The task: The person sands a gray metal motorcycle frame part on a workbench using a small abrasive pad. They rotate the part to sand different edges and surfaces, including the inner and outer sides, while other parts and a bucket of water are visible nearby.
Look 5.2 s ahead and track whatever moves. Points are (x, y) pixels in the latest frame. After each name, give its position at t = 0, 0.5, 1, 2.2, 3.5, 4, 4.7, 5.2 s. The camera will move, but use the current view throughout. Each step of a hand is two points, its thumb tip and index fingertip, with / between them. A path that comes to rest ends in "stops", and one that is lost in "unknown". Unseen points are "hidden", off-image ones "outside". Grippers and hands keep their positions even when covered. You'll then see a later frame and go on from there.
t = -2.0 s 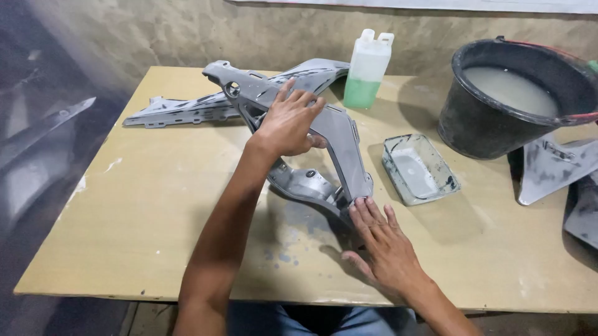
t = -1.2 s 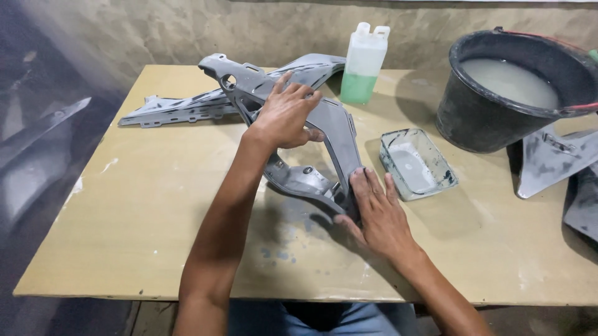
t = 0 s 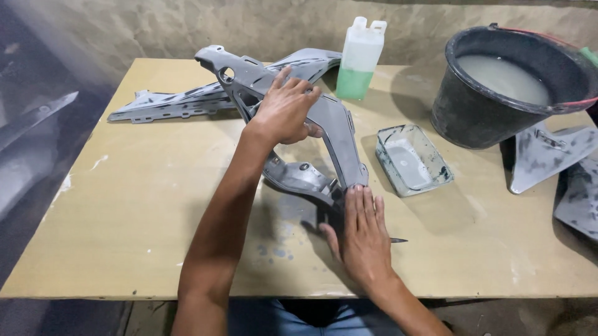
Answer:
small abrasive pad: (356, 189) (359, 190) (356, 182) (351, 193) (346, 200) (357, 178) (351, 189) (349, 181)
left hand: (316, 136)/(314, 93) (319, 135)/(318, 89) (321, 138)/(319, 92) (323, 142)/(323, 94) (322, 142)/(324, 92) (328, 141)/(324, 97) (327, 140)/(325, 97) (324, 146)/(322, 98)
right hand: (321, 227)/(355, 190) (325, 231)/(357, 191) (351, 225)/(346, 188) (365, 205)/(344, 201) (357, 224)/(341, 211) (372, 186)/(352, 182) (359, 201)/(343, 199) (363, 190)/(342, 187)

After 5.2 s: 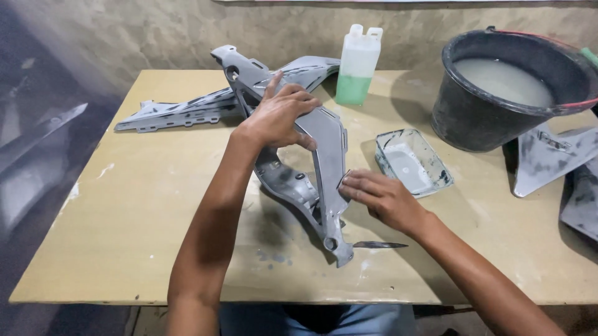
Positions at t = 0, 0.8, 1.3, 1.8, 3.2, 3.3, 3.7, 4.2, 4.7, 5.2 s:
small abrasive pad: (345, 182) (346, 190) (341, 213) (351, 194) (340, 163) (336, 147) (340, 189) (335, 191) (327, 117) (338, 161)
right hand: (358, 191)/(338, 189) (362, 206)/(341, 194) (350, 234)/(335, 220) (364, 213)/(345, 199) (350, 180)/(331, 171) (347, 159)/(329, 151) (328, 234)/(331, 192) (322, 244)/(326, 194) (315, 152)/(321, 117) (327, 204)/(330, 163)

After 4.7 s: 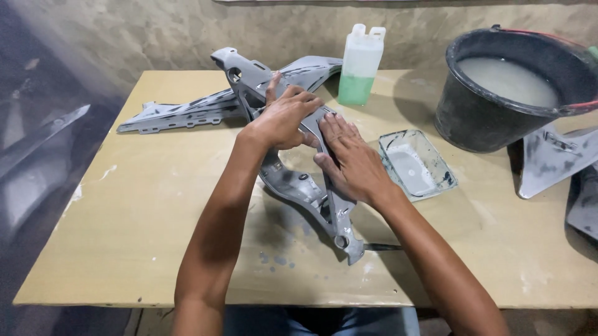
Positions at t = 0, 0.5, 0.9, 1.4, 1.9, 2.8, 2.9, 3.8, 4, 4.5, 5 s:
gray open motorcycle frame part: (304, 150) (302, 150) (301, 149) (301, 151) (301, 150) (300, 151) (300, 151) (309, 141) (316, 143) (313, 137) (319, 131)
small abrasive pad: (328, 119) (339, 164) (337, 152) (336, 128) (342, 201) (338, 198) (337, 204) (322, 211) (323, 208) (311, 197) (304, 189)
left hand: (320, 144)/(320, 105) (321, 145)/(321, 103) (321, 145)/(322, 103) (318, 147)/(319, 104) (322, 148)/(322, 104) (322, 147)/(324, 106) (322, 148)/(324, 106) (335, 242)/(293, 203) (320, 239)/(300, 200) (280, 242)/(281, 204) (277, 226)/(281, 188)
right hand: (316, 155)/(322, 119) (328, 207)/(331, 166) (320, 201)/(328, 154) (321, 159)/(330, 127) (325, 250)/(331, 208) (341, 234)/(328, 206) (347, 238)/(329, 217) (335, 234)/(318, 218) (334, 230)/(319, 213) (324, 213)/(307, 205) (313, 204)/(299, 196)

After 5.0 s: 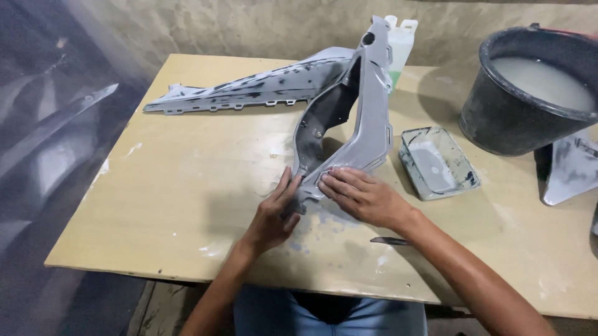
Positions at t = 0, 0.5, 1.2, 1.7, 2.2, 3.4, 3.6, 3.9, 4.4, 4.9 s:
gray open motorcycle frame part: (344, 121) (361, 118) (362, 123) (360, 118) (358, 122) (353, 119) (353, 126) (354, 127) (356, 136) (353, 133)
small abrasive pad: (326, 178) (327, 171) (351, 168) (386, 133) (397, 89) (425, 156) (428, 155) (434, 154) (444, 153) (362, 171)
left hand: (296, 214)/(302, 177) (304, 193)/(313, 160) (300, 195)/(309, 167) (299, 197)/(306, 167) (301, 199)/(307, 169) (296, 199)/(306, 174) (298, 199)/(311, 177) (298, 198)/(311, 176) (318, 204)/(319, 177) (338, 212)/(325, 163)
right hand: (335, 194)/(321, 185) (334, 190)/(323, 177) (362, 184)/(344, 172) (361, 172)/(374, 135) (368, 122)/(387, 89) (427, 165)/(422, 158) (426, 171)/(417, 166) (437, 179)/(431, 170) (444, 160)/(442, 152) (373, 183)/(359, 175)

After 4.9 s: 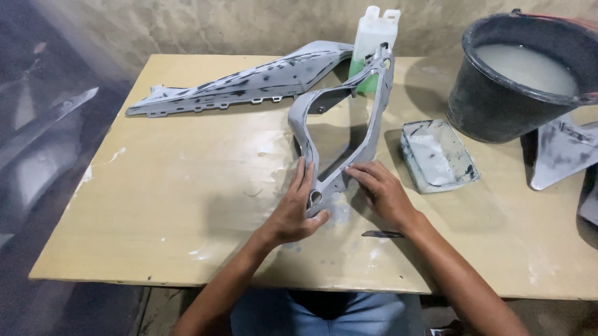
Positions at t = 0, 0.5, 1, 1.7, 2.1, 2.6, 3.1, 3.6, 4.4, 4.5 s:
gray open motorcycle frame part: (339, 131) (338, 127) (339, 127) (336, 126) (337, 127) (338, 125) (328, 133) (315, 131) stops
small abrasive pad: (350, 169) (329, 181) (341, 182) (332, 192) (333, 187) (332, 185) (334, 195) (329, 191) (321, 193) (329, 191)
left hand: (328, 212)/(313, 163) (328, 208)/(307, 157) (325, 213)/(319, 159) (325, 214)/(326, 172) (317, 177)/(326, 162) (320, 174)/(329, 162) (329, 179)/(328, 169) (324, 165)/(330, 162) (319, 157)/(311, 157) (318, 157)/(310, 157)
right hand: (362, 180)/(348, 173) (339, 189)/(324, 184) (351, 190)/(336, 185) (338, 201)/(325, 193) (336, 200)/(328, 188) (337, 207)/(329, 188) (343, 206)/(330, 200) (340, 201)/(326, 195) (338, 195)/(322, 193) (347, 195)/(330, 194)

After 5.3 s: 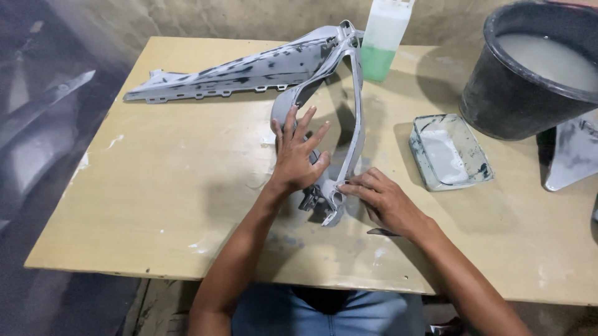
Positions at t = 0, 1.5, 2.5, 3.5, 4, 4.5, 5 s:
small abrasive pad: (341, 187) (328, 191) (331, 187) (336, 184) (336, 191) (333, 201) (342, 187)
right hand: (357, 192)/(340, 189) (345, 191)/(331, 194) (348, 186)/(333, 189) (352, 186)/(335, 185) (355, 194)/(334, 195) (348, 218)/(332, 209) (344, 221)/(327, 209)

